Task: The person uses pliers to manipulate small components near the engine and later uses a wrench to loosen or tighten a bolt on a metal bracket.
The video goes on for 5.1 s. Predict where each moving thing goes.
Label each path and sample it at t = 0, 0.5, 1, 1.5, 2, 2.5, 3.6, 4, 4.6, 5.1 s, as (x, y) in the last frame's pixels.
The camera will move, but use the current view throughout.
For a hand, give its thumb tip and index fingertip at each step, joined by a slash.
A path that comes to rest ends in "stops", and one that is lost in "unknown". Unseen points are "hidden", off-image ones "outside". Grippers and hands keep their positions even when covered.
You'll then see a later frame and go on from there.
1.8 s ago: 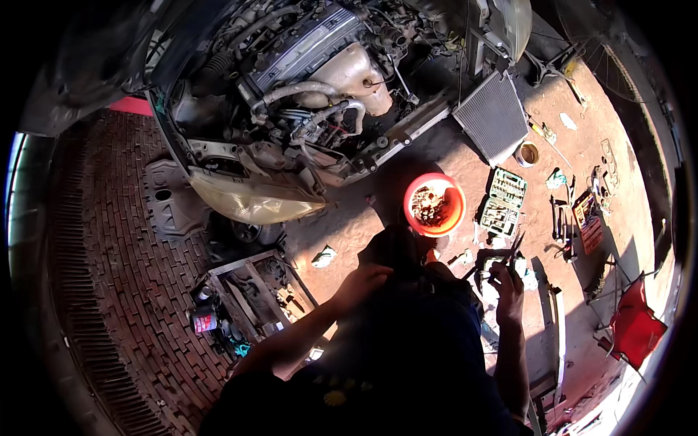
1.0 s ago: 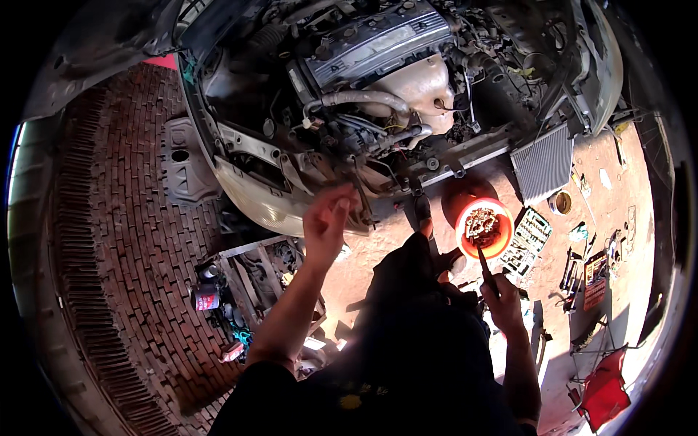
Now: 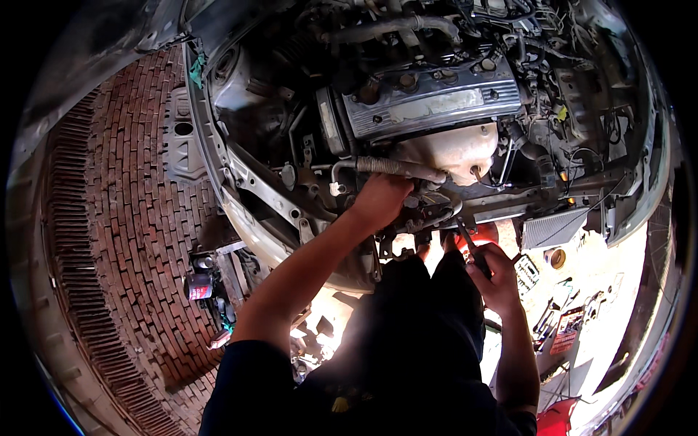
black-handled needle-nose pliers: (473, 249) (456, 231) (423, 235) (421, 234) (418, 235) (413, 231) (414, 222) (413, 212) (422, 216) (421, 219)
left hand: (404, 196)/(407, 194) (383, 199)/(394, 188) (393, 195)/(399, 193) (397, 198)/(401, 199) (400, 202)/(399, 202) (398, 197)/(399, 202) (394, 174)/(395, 175) (390, 169)/(389, 169) (387, 167)/(384, 168) (380, 169)/(382, 166)
right hand: (471, 268)/(474, 260) (453, 251)/(452, 244) (428, 254)/(425, 255) (431, 252)/(427, 258) (422, 247)/(417, 256) (414, 250)/(412, 251) (406, 240)/(413, 243) (404, 223)/(407, 231) (414, 228)/(424, 238) (414, 229)/(424, 240)

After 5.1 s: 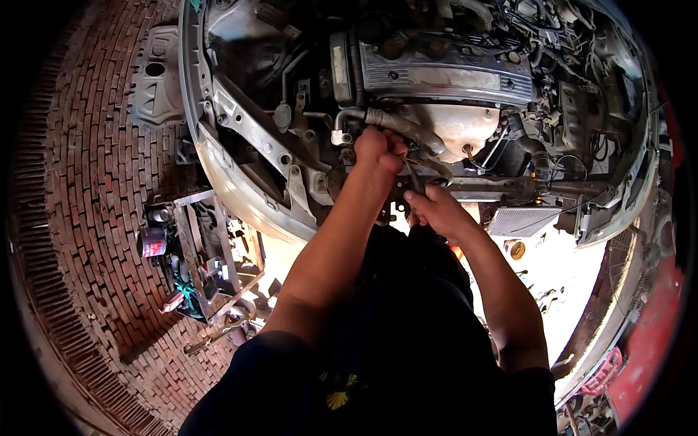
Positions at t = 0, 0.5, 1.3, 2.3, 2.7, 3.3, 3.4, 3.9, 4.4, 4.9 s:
black-handled needle-nose pliers: (417, 186) (412, 184) (399, 199) (416, 187) (411, 194) (417, 202) (418, 204) (413, 199) (407, 191) (402, 187)
left hand: (379, 128)/(384, 125) (388, 136)/(399, 141) (392, 175)/(391, 180) (388, 170)/(383, 166) (383, 176)/(377, 176) (388, 184)/(383, 185) (390, 185)/(385, 185) (391, 181)/(387, 183) (390, 180)/(387, 191) (385, 181)/(386, 192)
right hand: (409, 195)/(416, 208) (401, 194)/(408, 216) (400, 213)/(393, 222) (422, 191)/(409, 214) (418, 191)/(402, 213) (418, 216)/(419, 206) (420, 220)/(424, 207) (415, 214)/(408, 227) (415, 200)/(402, 214) (412, 191)/(398, 205)

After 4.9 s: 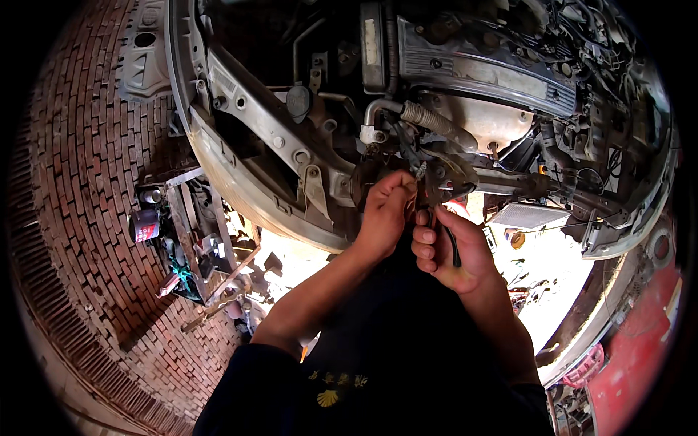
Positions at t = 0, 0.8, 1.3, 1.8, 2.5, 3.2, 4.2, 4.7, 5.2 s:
black-handled needle-nose pliers: (433, 199) (442, 217) (478, 188) (468, 171) (441, 184) (431, 175) (469, 184) (481, 170) (478, 167)
thin gray sleeved cable: (406, 146) (414, 150) (412, 137) (410, 135) (405, 140) (404, 132) (423, 143) stops
left hand: (410, 185)/(412, 199) (422, 189)/(420, 191) (429, 174)/(425, 178) (431, 163)/(429, 165) (417, 167)/(418, 183) (389, 144)/(387, 173) (436, 177)/(447, 173) (446, 177)/(452, 170) (444, 177)/(451, 180)
right hand: (443, 204)/(427, 220) (445, 230)/(425, 239) (481, 204)/(487, 183) (480, 173)/(480, 131) (434, 193)/(446, 181) (427, 182)/(418, 192) (463, 195)/(472, 177) (498, 173)/(495, 135) (492, 169)/(492, 152)

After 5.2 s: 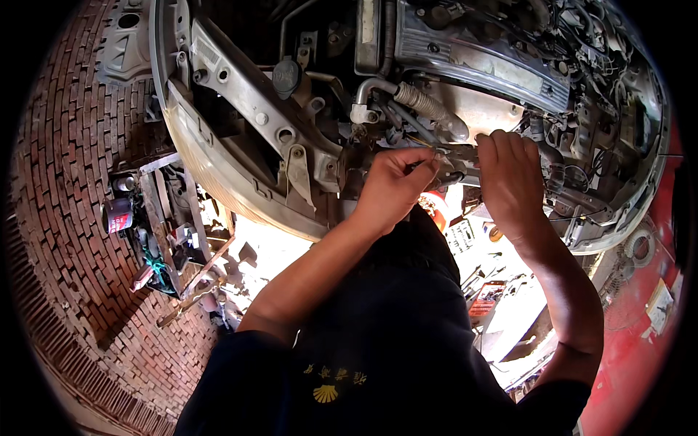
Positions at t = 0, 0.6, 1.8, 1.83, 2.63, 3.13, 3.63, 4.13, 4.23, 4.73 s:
black-handled needle-nose pliers: (471, 156) (424, 168) (433, 147) (438, 147) (457, 148) (456, 145) (445, 141) (455, 154) (460, 157) (450, 162)
thin gray sleeved cable: (416, 124) (400, 121) (395, 113) (395, 111) (406, 123) (405, 129) (404, 121) (408, 128) (410, 131) (404, 133)
left hand: (436, 164)/(443, 168) (394, 136)/(389, 168) (408, 151)/(406, 123) (406, 150)/(404, 124) (404, 144)/(418, 137) (410, 159)/(404, 141) (405, 139)/(403, 139) (413, 146)/(408, 151) (417, 160)/(413, 163) (412, 168)/(423, 161)
right hand: (486, 159)/(486, 141) (416, 179)/(411, 185) (446, 160)/(456, 144) (449, 160)/(457, 142) (426, 164)/(436, 152) (428, 164)/(429, 153) (425, 161)/(422, 156) (431, 168)/(429, 163) (431, 169)/(431, 164) (422, 176)/(423, 172)

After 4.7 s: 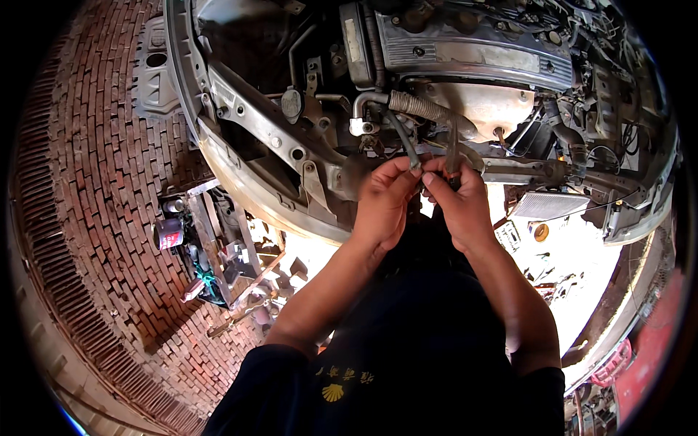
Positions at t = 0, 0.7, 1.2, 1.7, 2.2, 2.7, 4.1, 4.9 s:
black-handled needle-nose pliers: (453, 159) (436, 140) (437, 130) (428, 114) (470, 139) (461, 145) (453, 178) (441, 154)
thin gray sleeved cable: (404, 137) (407, 137) (408, 135) (404, 123) (420, 129) (409, 128) (395, 138) (406, 139)
left hand: (416, 170)/(427, 162) (417, 168)/(412, 175) (416, 171)/(414, 178) (417, 161)/(422, 162) (430, 147)/(433, 146) (419, 132)/(425, 146) (412, 179)/(417, 158) (414, 190)/(412, 159)
right hand: (426, 177)/(428, 172) (420, 156)/(430, 160) (418, 144)/(422, 148) (414, 138)/(421, 135) (437, 163)/(443, 153) (439, 165)/(442, 155) (434, 188)/(436, 177) (424, 170)/(426, 160)

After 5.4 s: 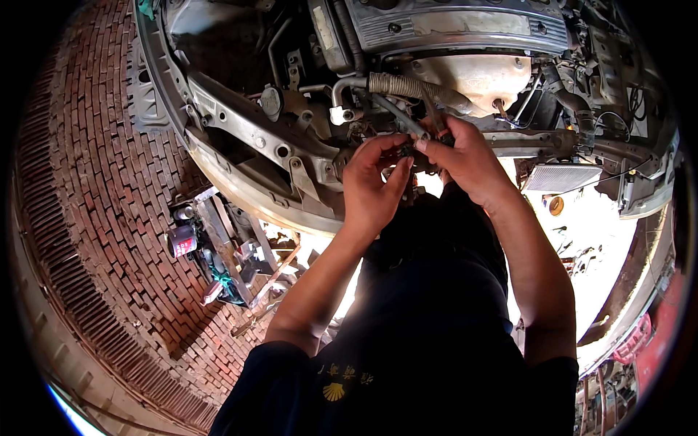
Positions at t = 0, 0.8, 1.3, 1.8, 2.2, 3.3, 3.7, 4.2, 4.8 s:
black-handled needle-nose pliers: (437, 124) (443, 122) (446, 122) (490, 214) (445, 221) (428, 191) (404, 159) (389, 158) (301, 179)
small black wire connector: (399, 154) (409, 137) (413, 140) (391, 160) (416, 163) hidden hidden (414, 141) (421, 138)
left hand: (409, 159)/(402, 139) (387, 135)/(417, 147) (411, 151)/(404, 134) (392, 169)/(388, 150) (416, 170)/(414, 153) (406, 145)/(402, 134) (398, 145)/(397, 146) (375, 161)/(380, 151) (245, 187)/(270, 161)
right hand: (420, 144)/(419, 133) (424, 126)/(422, 136) (425, 127)/(429, 138) (474, 225)/(473, 210) (449, 249)/(447, 215) (424, 204)/(428, 178) (402, 185)/(409, 154) (418, 143)/(417, 133) (425, 138)/(420, 126)

